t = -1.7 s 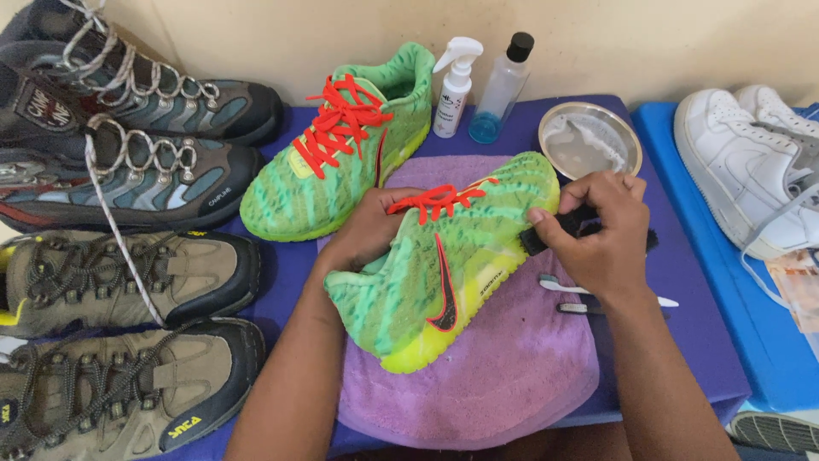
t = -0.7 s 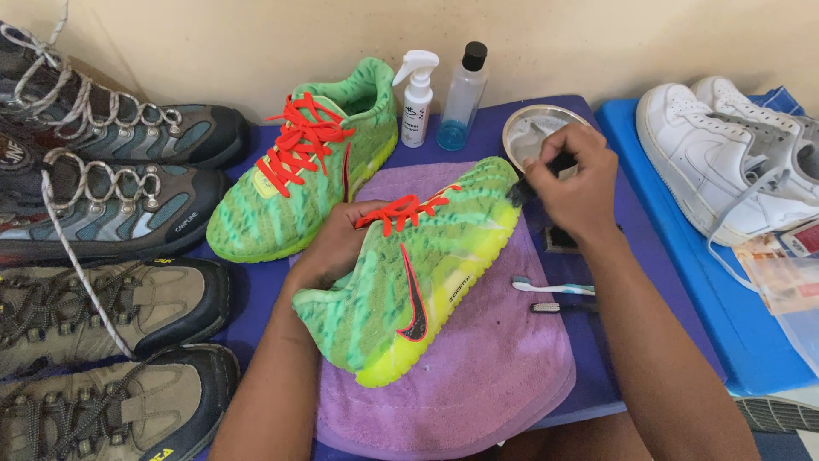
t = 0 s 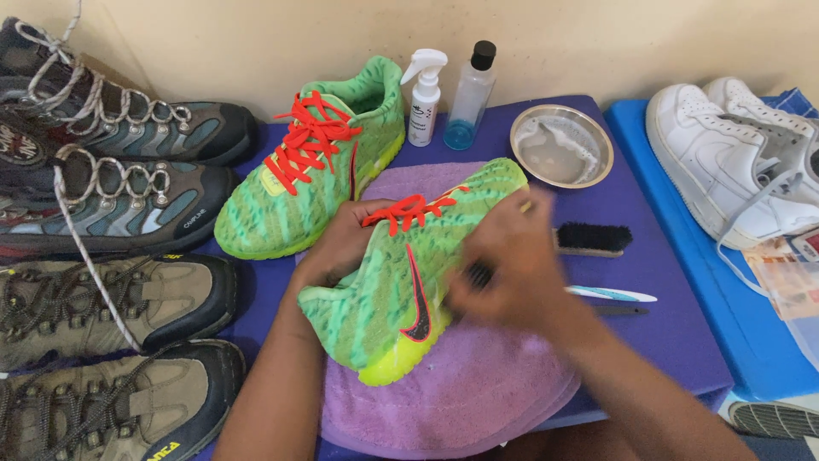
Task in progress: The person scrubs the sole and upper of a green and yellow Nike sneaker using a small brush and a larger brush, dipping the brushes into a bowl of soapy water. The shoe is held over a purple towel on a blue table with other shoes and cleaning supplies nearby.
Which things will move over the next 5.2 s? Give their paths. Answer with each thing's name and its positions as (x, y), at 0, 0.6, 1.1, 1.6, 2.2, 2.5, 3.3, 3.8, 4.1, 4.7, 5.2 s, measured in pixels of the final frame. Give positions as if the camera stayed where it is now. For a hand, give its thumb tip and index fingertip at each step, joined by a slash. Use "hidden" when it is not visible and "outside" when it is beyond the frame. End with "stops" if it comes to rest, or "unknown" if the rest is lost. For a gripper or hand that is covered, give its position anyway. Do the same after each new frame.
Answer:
small black scrubbing brush: (484, 268) (460, 290) (506, 218) (512, 217) (512, 217) (510, 219) (454, 294) (423, 335) (438, 343) (516, 241) (467, 271)
left hand: (412, 225)/(423, 211) (408, 227)/(420, 213) (402, 255)/(425, 210) (410, 258)/(427, 222) (452, 242)/(426, 197) (473, 241)/(449, 197) (440, 242)/(446, 197) (442, 243)/(447, 197) (440, 243)/(442, 197) (442, 241)/(445, 194) (438, 244)/(449, 199)
right hand: (443, 278)/(469, 261) (423, 284)/(452, 280) (487, 201)/(513, 202) (496, 197)/(519, 203) (494, 195)/(519, 201) (494, 198)/(520, 204) (427, 278)/(462, 279) (383, 320)/(414, 319) (400, 325)/(436, 331) (491, 219)/(522, 225) (433, 254)/(468, 259)

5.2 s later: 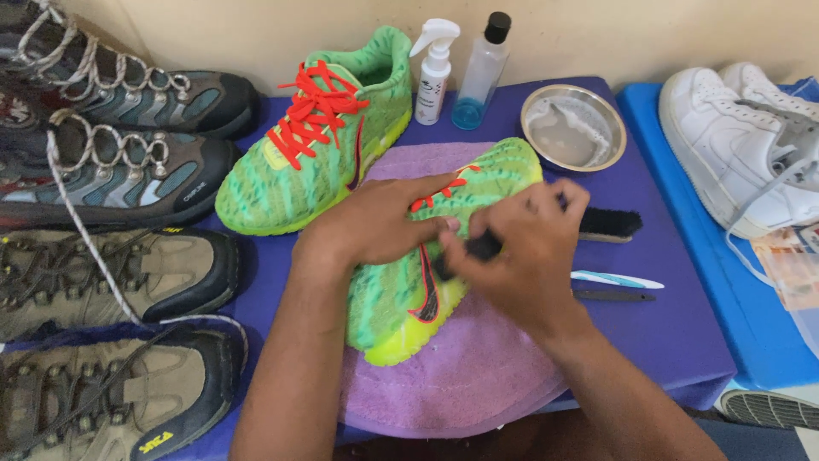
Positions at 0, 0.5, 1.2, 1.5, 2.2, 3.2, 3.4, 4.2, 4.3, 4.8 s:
small black scrubbing brush: (477, 248) (440, 325) (426, 316) (454, 277) (497, 239) (524, 213) (530, 205) (564, 150) (559, 161) (560, 160)
right hand: (443, 231)/(479, 237) (401, 314)/(434, 313) (385, 301)/(423, 302) (423, 255)/(457, 259) (466, 221)/(498, 226) (491, 194)/(524, 198) (501, 182)/(540, 194) (551, 127)/(567, 140) (539, 141)/(553, 151) (546, 141)/(555, 150)

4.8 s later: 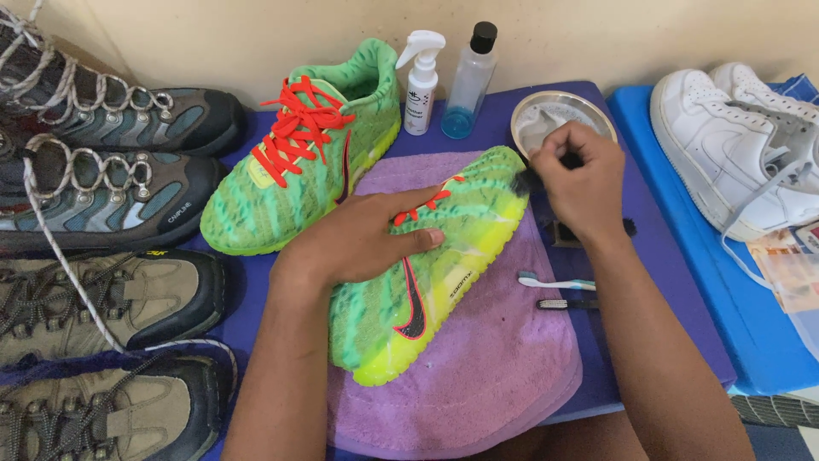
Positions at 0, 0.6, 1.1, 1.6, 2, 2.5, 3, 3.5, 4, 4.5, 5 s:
small black scrubbing brush: (550, 169) (545, 167) (541, 179) (545, 185) (523, 228) (524, 233) (506, 227) (527, 206) (513, 249) (524, 226) (501, 230)
right hand: (536, 150)/(545, 159) (528, 152)/(535, 159) (522, 162)/(527, 168) (532, 164)/(538, 173) (504, 201)/(518, 208) (506, 206)/(519, 221) (491, 204)/(504, 213) (525, 178)/(538, 193) (485, 225)/(509, 235) (509, 200)/(528, 212) (488, 199)/(509, 215)

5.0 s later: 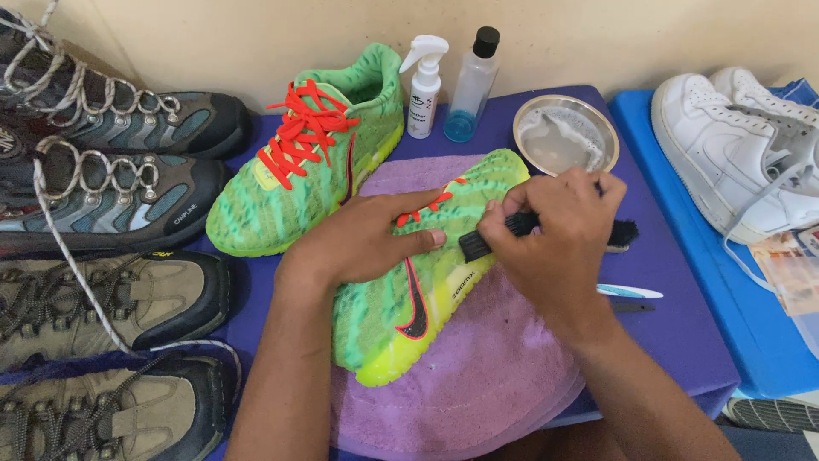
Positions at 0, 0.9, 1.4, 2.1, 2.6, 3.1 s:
small black scrubbing brush: (505, 232) (508, 250) (476, 269) (451, 289) (436, 316) (522, 297)
right hand: (492, 201)/(513, 217) (501, 213)/(515, 234) (452, 238)/(475, 255) (431, 261)/(452, 269) (410, 290)/(418, 305) (530, 262)/(534, 276)

